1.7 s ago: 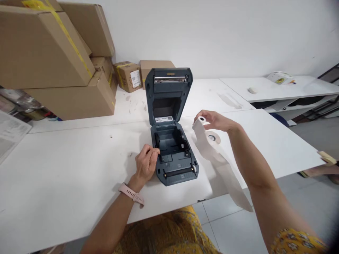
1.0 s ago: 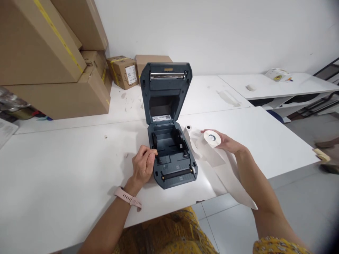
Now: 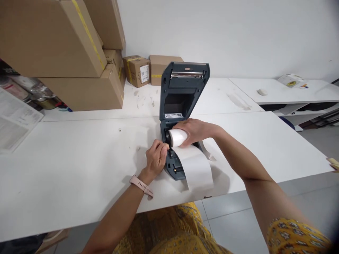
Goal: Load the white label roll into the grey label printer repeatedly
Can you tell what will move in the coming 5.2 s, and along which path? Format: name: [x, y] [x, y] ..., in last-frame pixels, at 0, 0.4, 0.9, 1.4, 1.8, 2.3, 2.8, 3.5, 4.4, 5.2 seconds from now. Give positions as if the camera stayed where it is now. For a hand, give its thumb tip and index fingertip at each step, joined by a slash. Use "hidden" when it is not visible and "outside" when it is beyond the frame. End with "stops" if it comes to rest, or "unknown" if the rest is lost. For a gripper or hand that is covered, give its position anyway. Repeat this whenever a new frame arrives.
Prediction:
grey label printer with hinged lid: [179, 123] [179, 123] [179, 123] [179, 123] [179, 123] [180, 121] [188, 144] [185, 141] stops
left hand: [164, 146]/[170, 150] [164, 146]/[170, 150] [165, 146]/[170, 149] [166, 146]/[170, 150] [179, 166]/[183, 159] [184, 174]/[188, 170] [169, 158]/[162, 138] [183, 159]/[169, 133] [193, 188]/[184, 207] [162, 151]/[163, 141]
right hand: [181, 147]/[174, 134] [176, 148]/[170, 132] [182, 183]/[175, 157] [180, 182]/[177, 160] [190, 180]/[185, 160] [229, 56]/[201, 58] [215, 164]/[202, 153] [205, 159]/[205, 135] [205, 158]/[196, 151] [194, 170]/[188, 156]

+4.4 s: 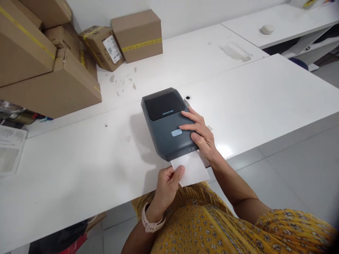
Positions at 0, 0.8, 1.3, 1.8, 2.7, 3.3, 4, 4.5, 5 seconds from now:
large white label roll: [163, 118] [163, 118] [163, 118] [163, 118] [163, 118] [165, 118] [236, 88] [206, 108] [206, 108]
grey label printer with hinged lid: [169, 123] [169, 123] [171, 125] [163, 110] [156, 102] stops
left hand: [184, 167]/[180, 185] [146, 139]/[146, 127] [153, 149]/[145, 130] [144, 140]/[145, 126] [153, 132]/[156, 131] [156, 130]/[142, 115] [156, 130]/[139, 114] [155, 129]/[143, 113] [156, 129]/[143, 114]
right hand: [191, 135]/[179, 129] [180, 150]/[172, 137] [203, 137]/[195, 120] [212, 67]/[190, 35] [162, 48]/outside [166, 128]/[156, 113] [239, 101]/[217, 69] [224, 91]/[213, 78] [187, 103]/[185, 100]

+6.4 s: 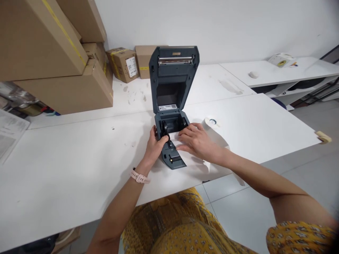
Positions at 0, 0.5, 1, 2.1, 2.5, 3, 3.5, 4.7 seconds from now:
grey label printer with hinged lid: [173, 113] [173, 113] [173, 113] [173, 113] [173, 112] [178, 134] stops
left hand: [167, 135]/[158, 124] [167, 134]/[159, 124] [168, 134]/[160, 124] [176, 141]/[156, 122] [191, 188]/[194, 170] [178, 196]/[185, 203] [189, 168]/[189, 187] [152, 142]/[153, 141]
right hand: [176, 150]/[179, 141] [176, 162]/[175, 147] [177, 162]/[175, 153] [201, 137]/[195, 117] [198, 15]/[172, 46] [201, 164]/[187, 147] [203, 164]/[185, 152] [190, 154]/[183, 146]

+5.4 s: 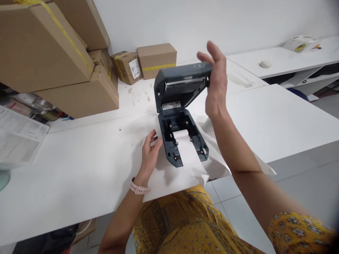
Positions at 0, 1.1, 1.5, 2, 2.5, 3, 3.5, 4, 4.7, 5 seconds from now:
large white label roll: [216, 122] [216, 122] [216, 122] [216, 122] [198, 123] [178, 126] stops
small white paper roll: [181, 134] [196, 125] [215, 142] [208, 137] stops
grey label printer with hinged lid: [181, 116] [177, 110] stops
left hand: [161, 137]/[155, 129] [167, 135]/[153, 115] [165, 135]/[155, 116] [166, 135]/[155, 116] [165, 135]/[157, 116] [166, 135]/[158, 117] [165, 136]/[158, 117] [165, 136]/[159, 117] [166, 135]/[160, 118] [166, 134]/[161, 120]
right hand: [218, 64]/[206, 39] [200, 132]/[188, 118] [213, 146]/[212, 138] [255, 123]/[254, 113] unknown

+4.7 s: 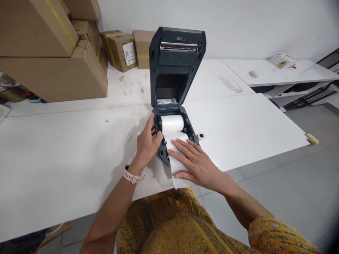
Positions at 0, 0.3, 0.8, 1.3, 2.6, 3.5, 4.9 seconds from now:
grey label printer with hinged lid: [174, 105] [174, 105] [174, 105] [174, 105] [177, 131] [179, 136] [179, 136]
left hand: [159, 131]/[155, 113] [160, 131]/[155, 115] [163, 130]/[157, 115] [175, 156]/[156, 134] [174, 150]/[155, 132] unknown
right hand: [174, 178]/[168, 150] [175, 179]/[169, 150] [173, 180]/[168, 150] [221, 52]/[219, 28] [201, 157]/[191, 145] [205, 157]/[184, 143] [195, 150]/[188, 135]

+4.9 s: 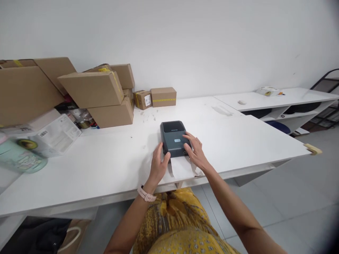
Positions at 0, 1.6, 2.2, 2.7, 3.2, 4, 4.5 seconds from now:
large white label roll: [173, 134] [173, 134] [173, 134] [173, 135] [196, 121] [188, 120] [188, 120]
small white paper roll: [194, 142] [194, 142] [194, 142] [194, 142] [194, 142] [194, 142] [184, 128]
grey label printer with hinged lid: [175, 138] [177, 129] [173, 124] stops
right hand: [184, 144]/[181, 137] [194, 131]/[190, 120] [180, 96]/[183, 88] [172, 141]/[165, 130] [193, 121]/[196, 115] [196, 143]/[192, 135] [183, 131]/[180, 125]

